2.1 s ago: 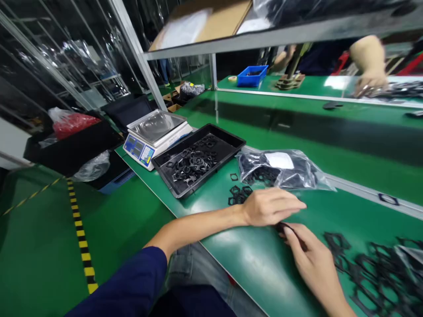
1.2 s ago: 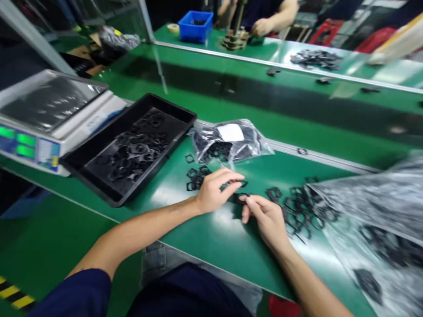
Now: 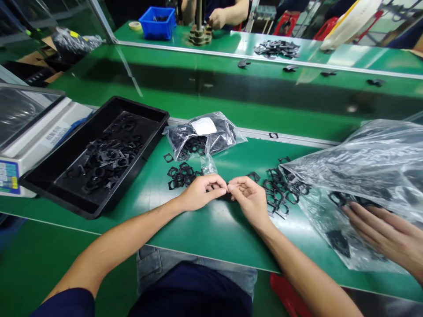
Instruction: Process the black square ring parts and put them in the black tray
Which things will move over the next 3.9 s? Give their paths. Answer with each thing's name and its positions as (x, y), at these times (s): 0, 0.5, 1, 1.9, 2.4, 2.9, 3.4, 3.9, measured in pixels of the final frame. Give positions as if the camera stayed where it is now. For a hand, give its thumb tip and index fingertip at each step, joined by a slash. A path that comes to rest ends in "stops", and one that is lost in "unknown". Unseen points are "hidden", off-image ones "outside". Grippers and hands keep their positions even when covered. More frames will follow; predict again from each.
left hand: (229, 188)/(226, 190) (222, 177)/(219, 177) (221, 180)/(220, 179) (220, 181)/(218, 181) (222, 185)/(219, 181) (221, 182)/(218, 182) (222, 181)/(216, 179) (221, 181)/(221, 178)

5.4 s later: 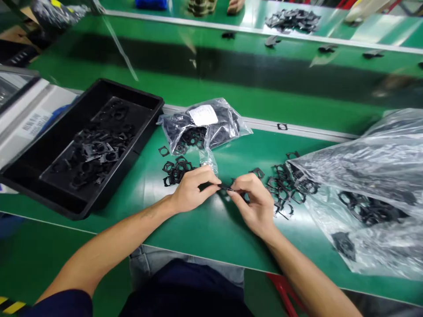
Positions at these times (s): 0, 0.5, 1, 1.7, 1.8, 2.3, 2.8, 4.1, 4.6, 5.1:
black square ring part: (225, 188) (224, 185) (226, 185) (225, 189) (225, 186) (225, 185) (223, 185) hidden (225, 179) (226, 186)
left hand: (220, 184)/(221, 186) (227, 180)/(218, 180) (225, 182)/(222, 180) (224, 190)/(220, 186) (226, 187)/(219, 186) (227, 186)/(225, 179) (226, 184)/(220, 178) unknown
right hand: (230, 188)/(231, 192) (226, 184)/(230, 183) (227, 186)/(231, 184) (227, 187)/(231, 185) (227, 186)/(230, 184) (226, 186)/(229, 174) (222, 189)/(222, 189) unknown

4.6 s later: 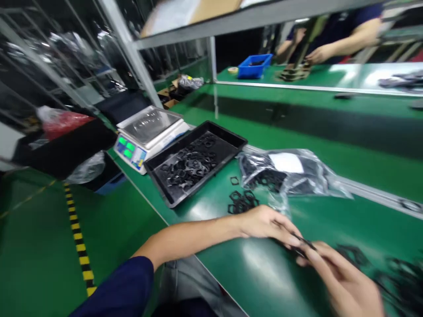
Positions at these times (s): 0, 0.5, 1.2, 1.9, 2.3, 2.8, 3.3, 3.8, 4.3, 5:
black square ring part: (301, 247) (306, 257) (304, 253) (306, 256) (300, 245) (185, 165) hidden hidden hidden hidden
black square ring part: hidden hidden hidden hidden hidden hidden hidden (307, 233) (293, 246) (316, 247)
left hand: (304, 247)/(302, 237) (308, 263)/(301, 252) (303, 250)/(295, 244) (297, 248)/(301, 254) (291, 235)/(294, 234) (188, 164)/(184, 162) (252, 227)/(258, 213) (256, 218)/(256, 217) (264, 227)/(269, 224) (310, 236)/(307, 235)

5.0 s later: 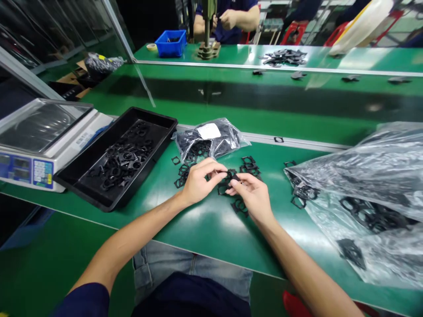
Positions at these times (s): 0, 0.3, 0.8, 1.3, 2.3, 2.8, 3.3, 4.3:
black square ring part: (229, 178) (226, 180) (221, 183) stops
left hand: (224, 172)/(224, 173) (217, 178)/(218, 177) (217, 177)/(220, 175) (218, 177)/(219, 176) (219, 177)/(216, 179) (221, 181)/(220, 181) (220, 179)/(218, 179) (218, 178)/(222, 177)
right hand: (228, 178)/(230, 177) (232, 177)/(230, 193) (224, 181)/(226, 184) (223, 182)/(228, 184) (221, 188)/(224, 184) (224, 185)/(224, 184) (224, 186)/(222, 185) (226, 185)/(228, 177)

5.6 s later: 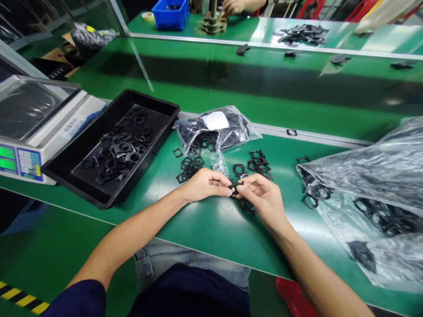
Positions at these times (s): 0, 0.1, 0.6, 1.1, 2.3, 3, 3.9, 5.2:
left hand: (234, 194)/(231, 188) (235, 190)/(231, 185) (236, 188)/(236, 178) (235, 186)/(235, 182) (234, 183)/(231, 180) (234, 183)/(231, 181) (228, 182)/(232, 184) (186, 169)/(185, 167)
right hand: (236, 184)/(242, 184) (236, 184)/(242, 183) (236, 183)/(236, 181) (236, 185)/(235, 185) (233, 185)/(234, 189) (237, 184)/(237, 181) (236, 185)/(237, 185) (223, 197)/(222, 188)

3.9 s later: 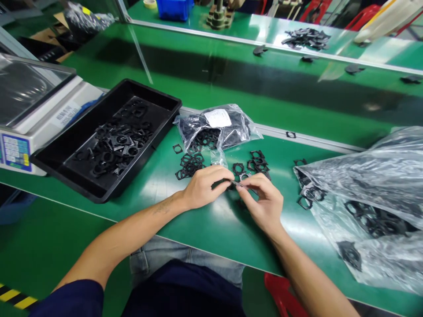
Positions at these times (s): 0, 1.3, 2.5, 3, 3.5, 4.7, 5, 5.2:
black square ring part: hidden (226, 195) (241, 172) (241, 175) (257, 176) (235, 185) stops
thin black square ring: hidden (181, 167) (232, 171) (230, 172) (227, 170) (233, 184) stops
left hand: (229, 180)/(234, 182) (187, 166)/(186, 163) (243, 177)/(237, 171) (232, 169)/(232, 167) (229, 164)/(226, 163) (232, 179)/(234, 179) stops
right hand: (238, 184)/(239, 184) (223, 195)/(222, 186) (236, 174)/(243, 175) (242, 174)/(246, 181) (256, 167)/(261, 183) (239, 180)/(238, 189) stops

